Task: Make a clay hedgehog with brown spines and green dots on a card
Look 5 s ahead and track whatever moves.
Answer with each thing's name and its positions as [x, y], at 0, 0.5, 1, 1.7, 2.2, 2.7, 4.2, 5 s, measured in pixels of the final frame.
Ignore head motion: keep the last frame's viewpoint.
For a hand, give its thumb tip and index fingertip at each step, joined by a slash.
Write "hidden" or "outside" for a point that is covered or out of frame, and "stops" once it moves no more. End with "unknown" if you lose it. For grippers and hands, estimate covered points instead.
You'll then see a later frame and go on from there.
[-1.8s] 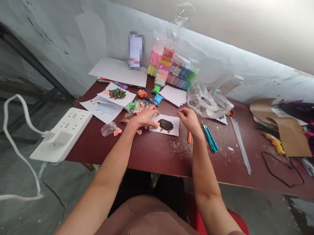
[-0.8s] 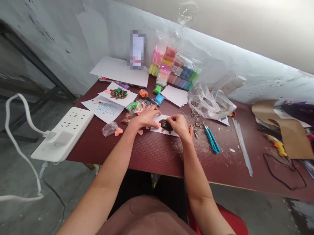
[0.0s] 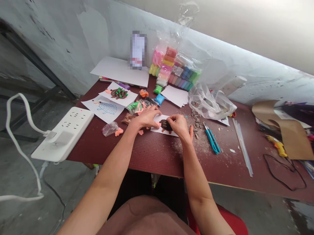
brown sunflower seed: hidden hidden hidden [184, 114] [170, 121] [168, 122] hidden hidden
right hand: [169, 119]/[165, 123] [168, 119]/[166, 121] [192, 113]/[191, 112] [187, 114]/[184, 114] [173, 120]/[171, 123] [171, 120]/[168, 124] [193, 114]/[193, 112] [190, 112]/[190, 112]

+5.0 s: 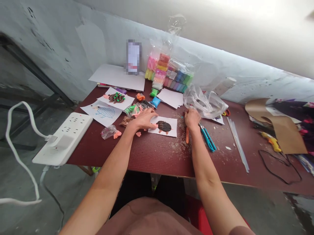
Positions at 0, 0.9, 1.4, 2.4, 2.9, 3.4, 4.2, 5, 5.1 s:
right hand: [186, 112]/[185, 112] [171, 124]/[171, 124] [167, 125]/[168, 127] [166, 124]/[163, 127] [168, 122]/[165, 124] [186, 115]/[185, 115] [175, 120]/[175, 122] [175, 123]/[174, 123] [175, 123]/[174, 123]

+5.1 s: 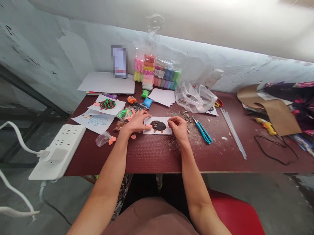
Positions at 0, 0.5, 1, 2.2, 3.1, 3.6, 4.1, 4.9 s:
brown sunflower seed: [168, 121] [171, 122] [162, 123] [158, 123] hidden hidden hidden hidden
brown sunflower seed: hidden hidden hidden hidden [180, 112] [162, 121] [161, 125] [158, 124]
right hand: [168, 121]/[168, 121] [173, 123]/[170, 123] [164, 122]/[162, 125] [162, 123]/[160, 123] [181, 112]/[179, 113] [165, 121]/[163, 121] [162, 124]/[161, 128] [160, 124]/[159, 126]

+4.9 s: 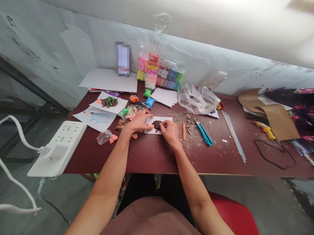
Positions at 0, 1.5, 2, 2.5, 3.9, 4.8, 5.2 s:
brown sunflower seed: hidden [172, 119] [163, 124] [162, 125] hidden hidden hidden
brown sunflower seed: hidden hidden hidden hidden hidden [183, 114] [171, 117]
right hand: [161, 124]/[160, 126] [175, 121]/[171, 119] [165, 125]/[163, 127] [164, 125]/[162, 128] [190, 118]/[188, 118] [183, 116]/[182, 115] [173, 119]/[170, 120]

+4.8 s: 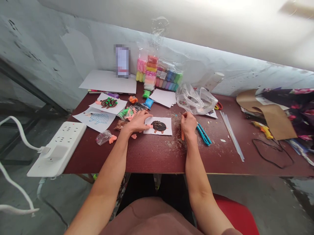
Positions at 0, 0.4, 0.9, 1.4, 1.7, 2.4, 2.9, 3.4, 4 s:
brown sunflower seed: [182, 114] [170, 117] [170, 115] [170, 115] [169, 114] [161, 124] [159, 124] stops
left hand: [150, 126]/[153, 117] [150, 126]/[153, 118] [147, 113]/[154, 109] [152, 123]/[156, 113] [152, 126]/[155, 115] [152, 127]/[155, 115] [152, 126]/[154, 115] [152, 126]/[155, 116] [152, 126]/[155, 118]
right hand: [182, 117]/[180, 115] [171, 120]/[169, 120] [173, 116]/[170, 116] [172, 116]/[170, 116] [170, 116]/[167, 116] [162, 124]/[160, 126] [162, 124]/[160, 126] stops

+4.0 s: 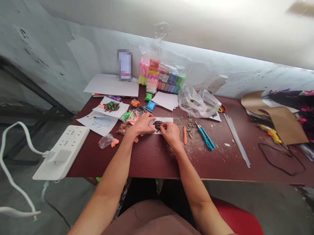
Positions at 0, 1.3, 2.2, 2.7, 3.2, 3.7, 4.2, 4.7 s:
right hand: [162, 127]/[160, 129] [186, 117]/[185, 116] [166, 129]/[164, 132] [166, 127]/[164, 129] [165, 126]/[164, 128] [164, 126]/[164, 128] [188, 125]/[186, 126] [189, 123]/[187, 124]

